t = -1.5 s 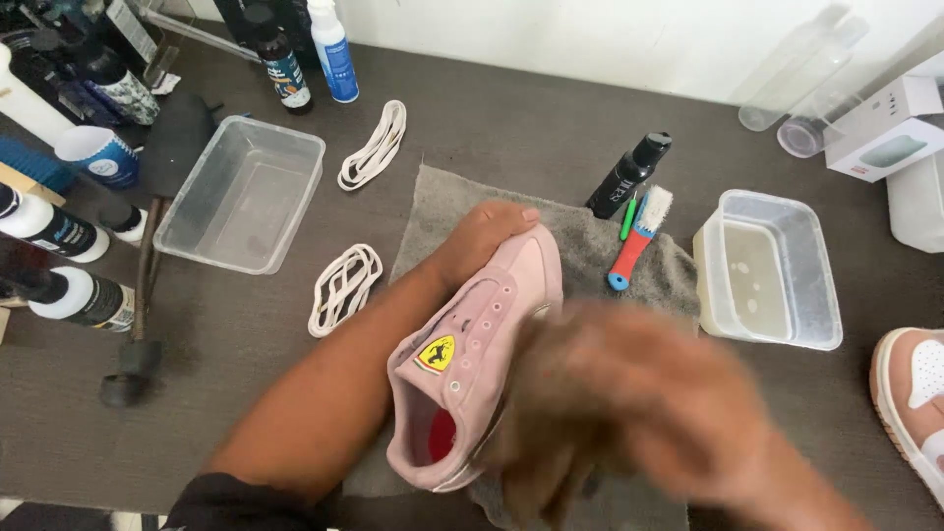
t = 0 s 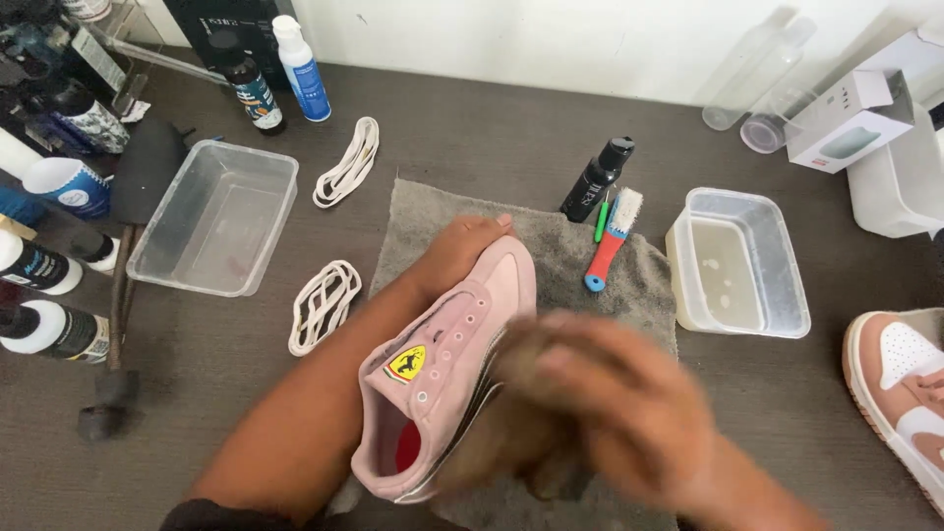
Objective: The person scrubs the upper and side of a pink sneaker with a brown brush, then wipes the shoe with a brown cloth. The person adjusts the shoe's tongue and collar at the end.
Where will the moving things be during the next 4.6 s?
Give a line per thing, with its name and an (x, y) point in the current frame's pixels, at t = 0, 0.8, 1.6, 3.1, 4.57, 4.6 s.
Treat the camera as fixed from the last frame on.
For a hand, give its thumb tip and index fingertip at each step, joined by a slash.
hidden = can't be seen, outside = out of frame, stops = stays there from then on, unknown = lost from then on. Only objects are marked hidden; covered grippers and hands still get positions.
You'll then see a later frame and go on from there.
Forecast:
pink sneaker: (445, 369) (462, 373) (462, 364) (543, 425) (512, 341) (512, 338)
brown cloth: (519, 420) (513, 261) (488, 89) (504, 154) stops
left hand: (511, 220)/(491, 258) (515, 217)/(504, 259) (515, 221)/(511, 261) (727, 289)/(678, 288) (421, 240)/(434, 233) (426, 235)/(438, 230)
right hand: (600, 404)/(558, 376) (501, 304)/(469, 299) (521, 89)/(494, 23) (649, 361)/(653, 316) (591, 465)/(614, 365) (597, 458)/(620, 361)

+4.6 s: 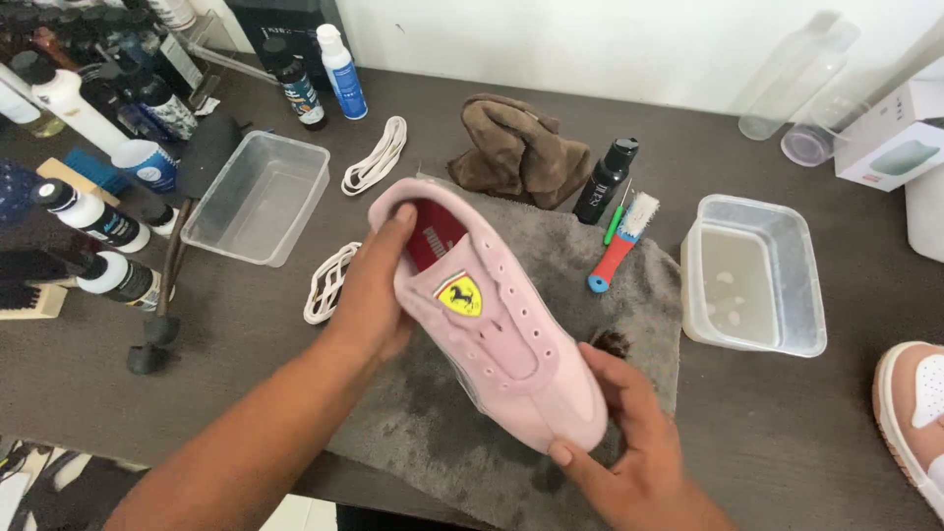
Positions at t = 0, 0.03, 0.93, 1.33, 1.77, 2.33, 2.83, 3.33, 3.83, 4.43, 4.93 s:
left hand: (411, 215)/(427, 212) (415, 212)/(432, 210) (465, 233)/(457, 218) (488, 292)/(473, 288) (498, 301)/(498, 294) (480, 310)/(503, 276) (454, 320)/(496, 267) (444, 320)/(476, 262) (447, 317)/(473, 257) (447, 324)/(451, 300) (445, 316)/(444, 301)
right hand: (556, 445)/(591, 352) (562, 438)/(596, 348) (647, 361)/(674, 309) (501, 458)/(504, 414) (512, 423)/(495, 400) (530, 380)/(542, 337) (510, 305)/(507, 253) (535, 311)/(508, 249) (514, 314)/(507, 273) (502, 338)/(505, 339) (504, 339)/(509, 343)

